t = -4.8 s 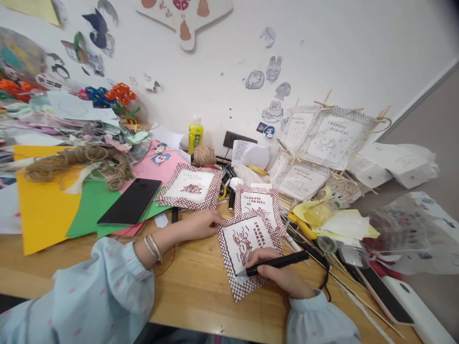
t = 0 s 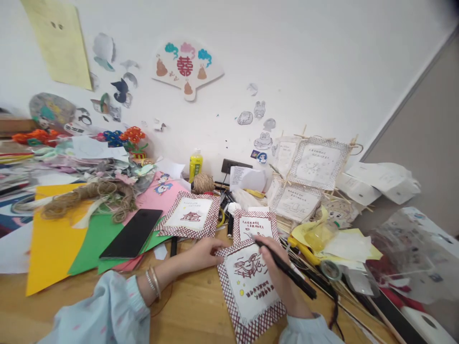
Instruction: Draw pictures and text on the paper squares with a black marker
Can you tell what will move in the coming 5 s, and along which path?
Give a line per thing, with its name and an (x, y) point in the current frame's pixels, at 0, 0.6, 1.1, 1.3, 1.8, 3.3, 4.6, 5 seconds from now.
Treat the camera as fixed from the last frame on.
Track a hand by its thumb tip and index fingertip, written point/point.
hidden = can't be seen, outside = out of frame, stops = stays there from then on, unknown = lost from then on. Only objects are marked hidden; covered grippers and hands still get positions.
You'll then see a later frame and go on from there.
black marker: (284, 267) (258, 278) (257, 287) (259, 286) (261, 283) (268, 287) (277, 298) (279, 298)
left hand: (224, 261)/(234, 254) (217, 260)/(233, 255) (220, 261)/(228, 263) stops
right hand: (261, 247)/(255, 237) (239, 271)/(231, 268) (241, 278)/(231, 273) (241, 277)/(233, 273) (243, 277)/(236, 273) (247, 285)/(242, 282) (255, 296)/(249, 292) (255, 297)/(250, 293)

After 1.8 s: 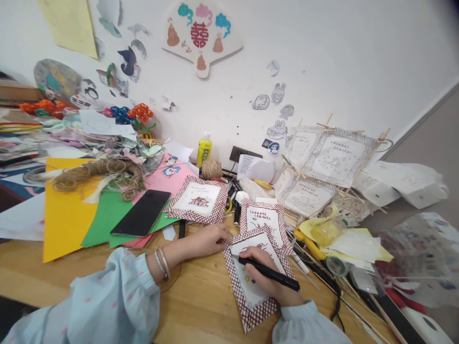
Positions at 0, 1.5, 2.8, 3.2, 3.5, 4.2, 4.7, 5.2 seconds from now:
black marker: (268, 272) (274, 277) (283, 288) (284, 287) (285, 288) (289, 293) (290, 292) (305, 282)
checker-bordered paper square with drawing, text and yellow dots: (259, 275) (259, 276) (258, 275) (258, 275) (258, 274) (258, 275) (259, 274) (251, 270)
left hand: (225, 247)/(234, 249) (224, 246)/(233, 248) (225, 245)/(234, 249) (225, 245)/(234, 249) (226, 246)/(234, 248) (226, 246)/(234, 248) (226, 246)/(235, 248) (222, 238)/(234, 230)
right hand: (249, 264)/(242, 260) (254, 273)/(248, 269) (260, 283)/(254, 279) (261, 284)/(255, 280) (262, 286)/(255, 283) (264, 293)/(258, 292) (266, 296)/(261, 299) (284, 255)/(277, 243)

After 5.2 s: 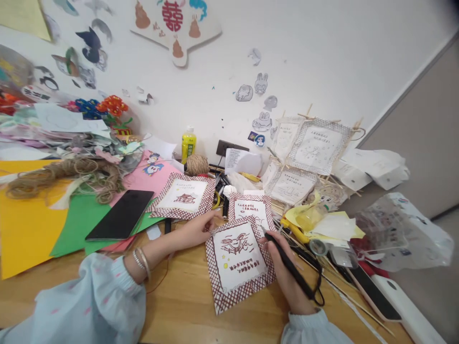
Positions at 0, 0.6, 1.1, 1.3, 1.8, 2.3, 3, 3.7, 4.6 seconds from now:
black marker: (289, 266) (267, 240) (303, 255) (261, 258) (250, 260) (252, 263) (256, 264) (259, 264) (261, 263)
checker-bordered paper square with drawing, text and yellow dots: (240, 261) (238, 251) (245, 269) stops
left hand: (210, 233)/(222, 225) (219, 227)/(223, 206) (215, 241)/(230, 232) (212, 241)/(227, 224) (212, 240)/(226, 230) (214, 241)/(224, 244) stops
right hand: (270, 243)/(264, 233) (253, 221)/(250, 216) (267, 238)/(265, 241) (236, 250)/(234, 245) (232, 252)/(222, 247) (234, 255)/(224, 251) (237, 258)/(228, 254) (239, 262)/(231, 259) (239, 264)/(234, 262)

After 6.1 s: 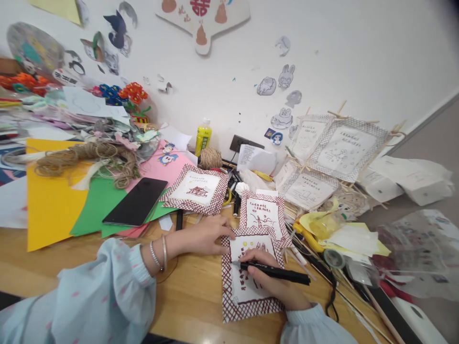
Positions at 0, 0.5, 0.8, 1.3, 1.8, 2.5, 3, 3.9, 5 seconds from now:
black marker: (273, 272) (274, 270) (273, 271) (280, 268) (273, 275) (274, 286) (275, 283) (277, 276) (275, 276)
left hand: (227, 252)/(234, 241) (224, 262)/(235, 241) (224, 262)/(235, 241) (226, 251)/(236, 237) (226, 262)/(236, 237) stops
right hand: (247, 267)/(243, 265) (247, 266)/(243, 268) (247, 267)/(243, 268) (244, 258)/(247, 263) (240, 263)/(243, 270) (240, 267)/(239, 273) (241, 270)/(241, 275) (241, 270)/(245, 279) (242, 272)/(246, 281)

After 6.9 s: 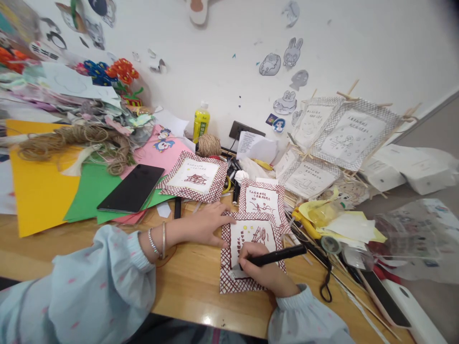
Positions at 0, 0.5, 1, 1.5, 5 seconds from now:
black marker: (272, 257) (271, 257) (270, 256) (269, 256) (303, 245)
left hand: (225, 247)/(235, 224) (226, 247)/(235, 224) (225, 247)/(235, 224) (225, 246)/(235, 224) (152, 171)/(143, 164)
right hand: (239, 261)/(245, 268) (238, 263)/(245, 271) (237, 263)/(245, 272) (237, 263)/(244, 271) (282, 217)/(279, 210)

